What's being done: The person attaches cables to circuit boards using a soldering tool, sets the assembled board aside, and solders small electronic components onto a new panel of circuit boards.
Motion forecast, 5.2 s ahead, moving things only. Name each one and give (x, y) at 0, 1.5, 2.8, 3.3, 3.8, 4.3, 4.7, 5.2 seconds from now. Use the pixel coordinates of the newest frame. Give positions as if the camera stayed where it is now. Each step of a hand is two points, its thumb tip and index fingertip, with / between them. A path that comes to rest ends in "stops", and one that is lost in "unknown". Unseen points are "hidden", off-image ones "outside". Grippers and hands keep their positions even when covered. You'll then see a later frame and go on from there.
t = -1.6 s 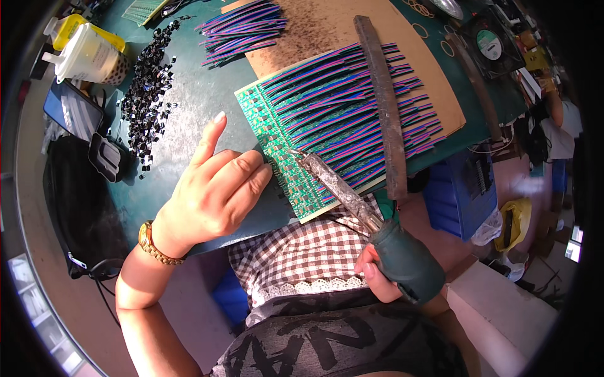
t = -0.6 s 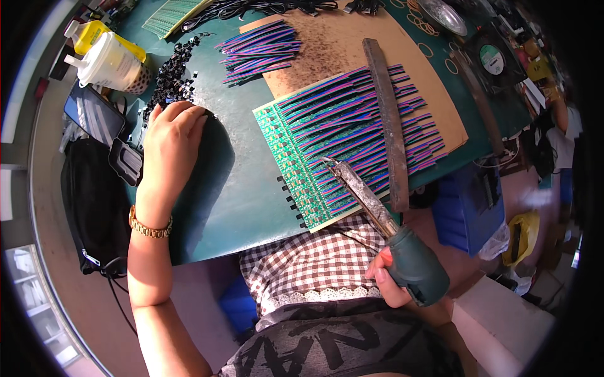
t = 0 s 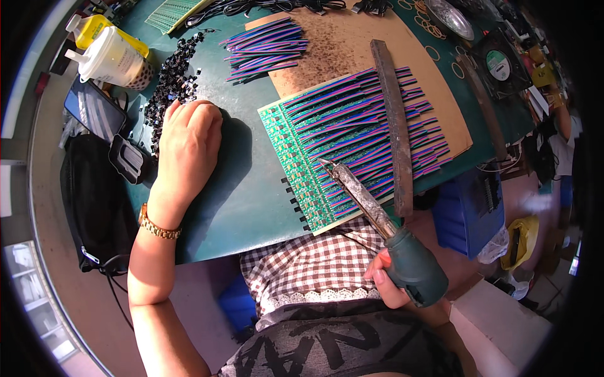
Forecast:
soldering gun with dark green handle: (395, 238) (382, 236) (363, 241) (376, 243) (395, 230) (406, 224) (400, 225) (382, 224)
small black electronic component: hidden hidden hidden hidden hidden (201, 113) (232, 133) (279, 162)
left hand: (215, 122)/(219, 115) (269, 177)/(279, 171) (265, 176)/(277, 174) (270, 179)/(279, 173) (269, 180)/(282, 171) (195, 117)/(196, 110) (255, 150)/(261, 148) (268, 168)/(278, 162)
right hand: (375, 272)/(379, 251) (372, 270)/(371, 263) (356, 273)/(354, 263) (367, 265)/(367, 259) (374, 269)/(375, 241) (383, 266)/(388, 240) (380, 261)/(385, 239) (374, 258)/(373, 239)

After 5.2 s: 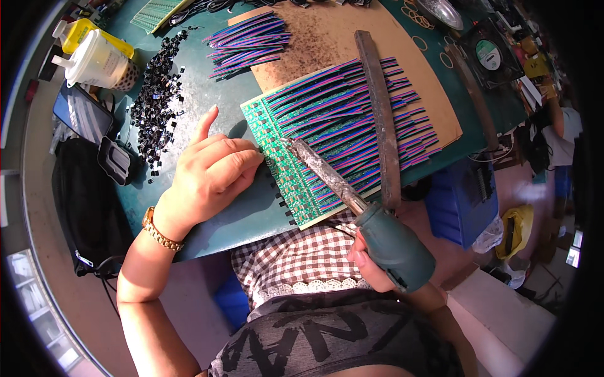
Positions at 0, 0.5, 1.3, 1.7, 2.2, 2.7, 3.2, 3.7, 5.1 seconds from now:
soldering gun with dark green handle: (369, 216) (350, 213) (365, 218) (370, 212) (380, 211) (368, 210) (350, 202) (345, 202) (372, 203)
small black electronic component: hidden hidden hidden hidden (186, 103) (259, 147) stops
left hand: (251, 162)/(259, 156) (248, 165)/(260, 158) (250, 168)/(260, 158) (248, 169)/(259, 159) (181, 111)/(181, 105) (248, 151)/(251, 145) (244, 151)/(252, 149) (245, 154)/(253, 150) (187, 104)/(188, 98)
right hand: (362, 250)/(360, 230) (353, 249)/(350, 230) (357, 256)/(353, 241) (355, 256)/(351, 233) (359, 254)/(359, 234) (359, 250)/(356, 229) (346, 249)/(343, 232) (342, 255)/(337, 244) (355, 247)/(355, 246)

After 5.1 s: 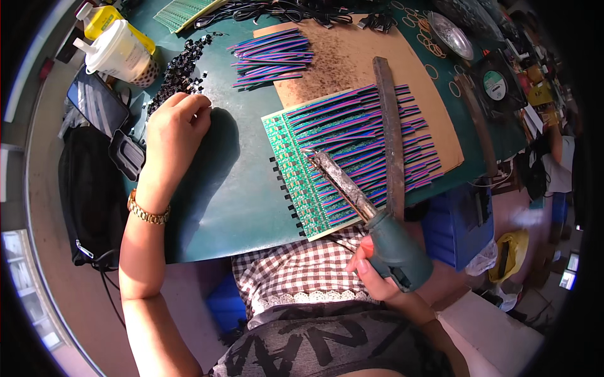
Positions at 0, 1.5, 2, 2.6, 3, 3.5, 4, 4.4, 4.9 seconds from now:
soldering gun with dark green handle: (377, 221) (347, 213) (358, 217) (373, 210) (371, 211) (359, 205) (348, 197) (347, 198) (347, 205)
small black electronic component: hidden hidden hidden hidden (217, 112) (271, 140) stops
left hand: (208, 109)/(210, 104) (258, 157)/(268, 154) (258, 159)/(269, 155) (224, 127)/(224, 117) (210, 115)/(209, 110) (259, 151)/(266, 145) stops
right hand: (358, 261)/(358, 260) (342, 258)/(340, 247) (348, 258)/(347, 246) (351, 256)/(354, 257) (352, 254)/(353, 256) (347, 250)/(347, 226) (339, 256)/(339, 238) (344, 251)/(341, 232) (341, 259)/(341, 241)

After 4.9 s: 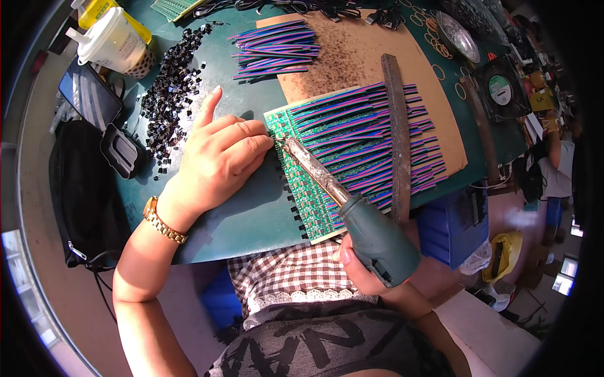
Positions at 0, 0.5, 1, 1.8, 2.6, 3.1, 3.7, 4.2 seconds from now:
soldering gun with dark green handle: (349, 205) (362, 205) (361, 206) (364, 205) (362, 200) (357, 198) (338, 191) (339, 194)
left hand: (258, 146)/(266, 142) (258, 147)/(266, 143) (190, 88)/(194, 81) (197, 93)/(199, 90) (259, 132)/(263, 124) (253, 138)/(262, 131) stops
right hand: (342, 261)/(342, 242) (345, 254)/(349, 237) (351, 242)/(351, 223) (349, 248)/(348, 225) (343, 254)/(344, 242) (343, 252)/(343, 224) (342, 254)/(342, 229) (344, 254)/(345, 232)

